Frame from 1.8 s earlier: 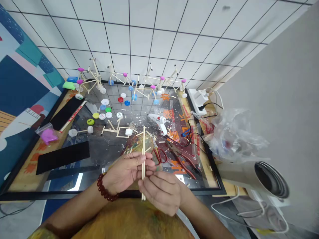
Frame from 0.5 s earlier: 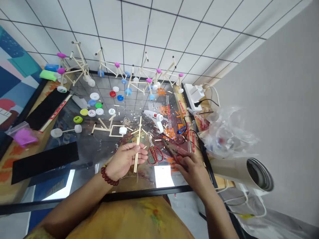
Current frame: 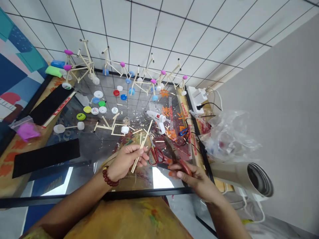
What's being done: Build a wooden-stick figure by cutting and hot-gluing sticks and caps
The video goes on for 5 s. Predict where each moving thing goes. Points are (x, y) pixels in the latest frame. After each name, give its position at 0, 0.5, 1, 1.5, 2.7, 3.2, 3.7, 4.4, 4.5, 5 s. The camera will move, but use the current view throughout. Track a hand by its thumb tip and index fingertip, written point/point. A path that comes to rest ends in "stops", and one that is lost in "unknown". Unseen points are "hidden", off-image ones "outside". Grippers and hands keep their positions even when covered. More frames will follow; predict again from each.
pair of wooden sticks: (142, 147) (144, 155) (144, 155) (144, 156) (127, 166) (140, 155) (142, 153) (135, 154) stops
red-handled pliers: (177, 159) (163, 162) (163, 163) (163, 163) (163, 164) (159, 160) (157, 156) (160, 158) (159, 158) (160, 161)
left hand: (148, 150)/(148, 151) (152, 157)/(151, 158) (150, 157)/(152, 155) (148, 155)/(151, 157) (136, 156)/(137, 155) (142, 147)/(143, 143) (148, 148)/(146, 144) (145, 148)/(145, 143) (145, 149)/(145, 143) (144, 150)/(145, 146)
right hand: (176, 173)/(171, 170) (166, 177)/(162, 176) (166, 175)/(166, 179) (169, 169)/(168, 175) (167, 170)/(169, 173) (153, 169)/(151, 168) (144, 166)/(145, 166) (156, 170)/(151, 167) (156, 170)/(151, 167) (158, 171)/(154, 171)

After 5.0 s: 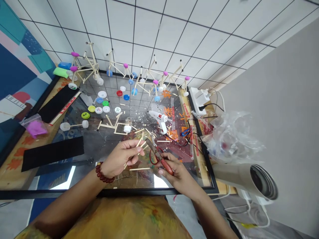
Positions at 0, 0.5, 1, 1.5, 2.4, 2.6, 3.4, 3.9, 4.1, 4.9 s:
pair of wooden sticks: (135, 152) (133, 155) (135, 154) (136, 152) (135, 158) (136, 159) (141, 161) (142, 152) stops
red-handled pliers: (160, 157) (159, 159) (157, 155) (171, 154) (160, 154) (161, 152) (176, 137) (171, 154) (164, 152) (160, 147)
left hand: (145, 148)/(147, 145) (147, 149)/(145, 154) (146, 150)/(146, 154) (142, 152)/(144, 152) (142, 157)/(145, 156) (143, 158)/(146, 158) (142, 155)/(147, 156) (137, 138)/(142, 134) (141, 137)/(143, 134) (145, 140)/(145, 137)
right hand: (158, 169)/(155, 169) (158, 169)/(163, 175) (164, 160)/(162, 162) (170, 168)/(170, 174) (162, 173)/(153, 165) (162, 171)/(158, 169) (163, 149)/(162, 148) (154, 162)/(151, 157) (150, 163)/(148, 157) (149, 158)/(148, 160)

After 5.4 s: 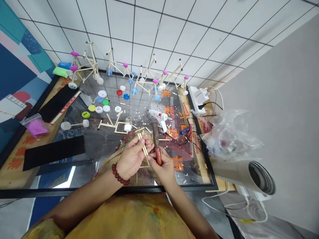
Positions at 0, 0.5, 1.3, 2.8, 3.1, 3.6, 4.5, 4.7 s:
pair of wooden sticks: (144, 149) (143, 151) (138, 147) (144, 154) (147, 155) (142, 152) (140, 154) (139, 154)
red-handled pliers: (157, 145) (161, 145) (159, 148) (166, 155) (165, 152) (163, 158) (162, 161) (160, 158)
left hand: (147, 139)/(146, 138) (138, 145)/(142, 144) (142, 146)/(141, 148) (149, 145)/(148, 147) (153, 148)/(154, 150) (149, 151)/(151, 148) (148, 152)/(147, 160) (147, 152)/(148, 156)
right hand: (148, 157)/(148, 158) (152, 157)/(153, 159) (141, 166)/(150, 149) (145, 178)/(155, 152) (149, 171)/(154, 151) (164, 179)/(157, 167) (163, 172)/(169, 177) (163, 169)/(165, 173)

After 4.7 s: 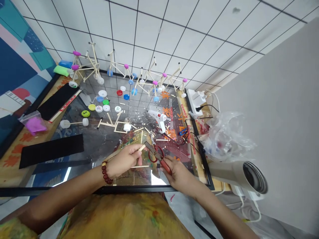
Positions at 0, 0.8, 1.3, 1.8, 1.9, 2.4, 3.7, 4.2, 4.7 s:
red-handled pliers: (159, 158) (158, 154) (176, 152) (171, 161) (165, 156) (157, 151) (158, 159) (158, 157) (169, 157)
left hand: (146, 151)/(147, 156) (144, 149)/(147, 148) (141, 148)/(144, 146) (144, 144)/(144, 140) (144, 142)/(143, 137) (150, 144)/(150, 137) (145, 149)/(147, 151) (145, 152)/(147, 152) (149, 148)/(150, 146)
right hand: (162, 168)/(163, 172) (161, 164)/(160, 167) (174, 164)/(172, 162) (167, 175)/(162, 167) (155, 172)/(156, 165) (149, 164)/(149, 164) (158, 170)/(161, 175) (162, 162)/(162, 165) (168, 165)/(169, 165)

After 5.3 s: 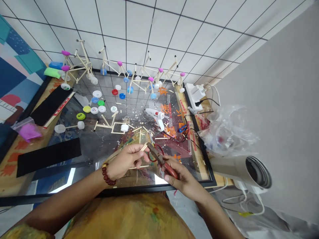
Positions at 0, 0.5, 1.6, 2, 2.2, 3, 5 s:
pair of wooden sticks: (140, 153) (138, 155) (130, 149) (133, 157) (132, 163) (131, 155) (129, 157)
red-handled pliers: (162, 162) (162, 165) (173, 151) (172, 149) (170, 151) (178, 158) (178, 158)
left hand: (148, 152)/(149, 152) (147, 154)/(148, 156) (134, 145)/(134, 141) (139, 161)/(140, 155) (140, 167)/(141, 158) (138, 161)/(137, 159) (64, 189)/(68, 174)
right hand: (164, 176)/(162, 173) (162, 179)/(163, 176) (168, 159)/(173, 152) (168, 158)/(172, 152) (168, 158)/(171, 153) (130, 152)/(133, 148) (125, 158)/(127, 158)

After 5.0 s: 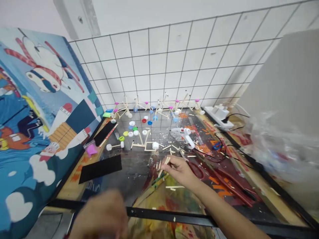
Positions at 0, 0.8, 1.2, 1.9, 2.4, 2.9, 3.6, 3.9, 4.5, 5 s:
pair of wooden sticks: (164, 165) (149, 179) (151, 180) (155, 178) (153, 176) (158, 176) stops
white hot glue gun: (184, 134) (184, 134) (184, 134) (184, 134) (184, 134) (184, 133) (162, 151) (153, 157) (151, 156) (151, 156)
stick with a white cap on each end: (116, 146) (114, 145) (114, 148) (134, 164) (131, 162) (127, 161) (130, 158) (132, 160) stops
left hand: (120, 177)/(119, 171) (111, 147)/(112, 146) (112, 149)/(118, 147) (125, 152)/(126, 150) (134, 164)/(132, 161) (129, 171)/(128, 160) (130, 167)/(129, 164) (130, 169)/(130, 167) stops
right hand: (161, 165)/(162, 169) (154, 193)/(152, 191) (154, 192)/(155, 189) (159, 177)/(164, 176) (156, 180)/(159, 180) (180, 140)/(188, 141) (163, 159)/(163, 157) (156, 164)/(154, 161) (152, 163)/(150, 159) (152, 163)/(149, 158)

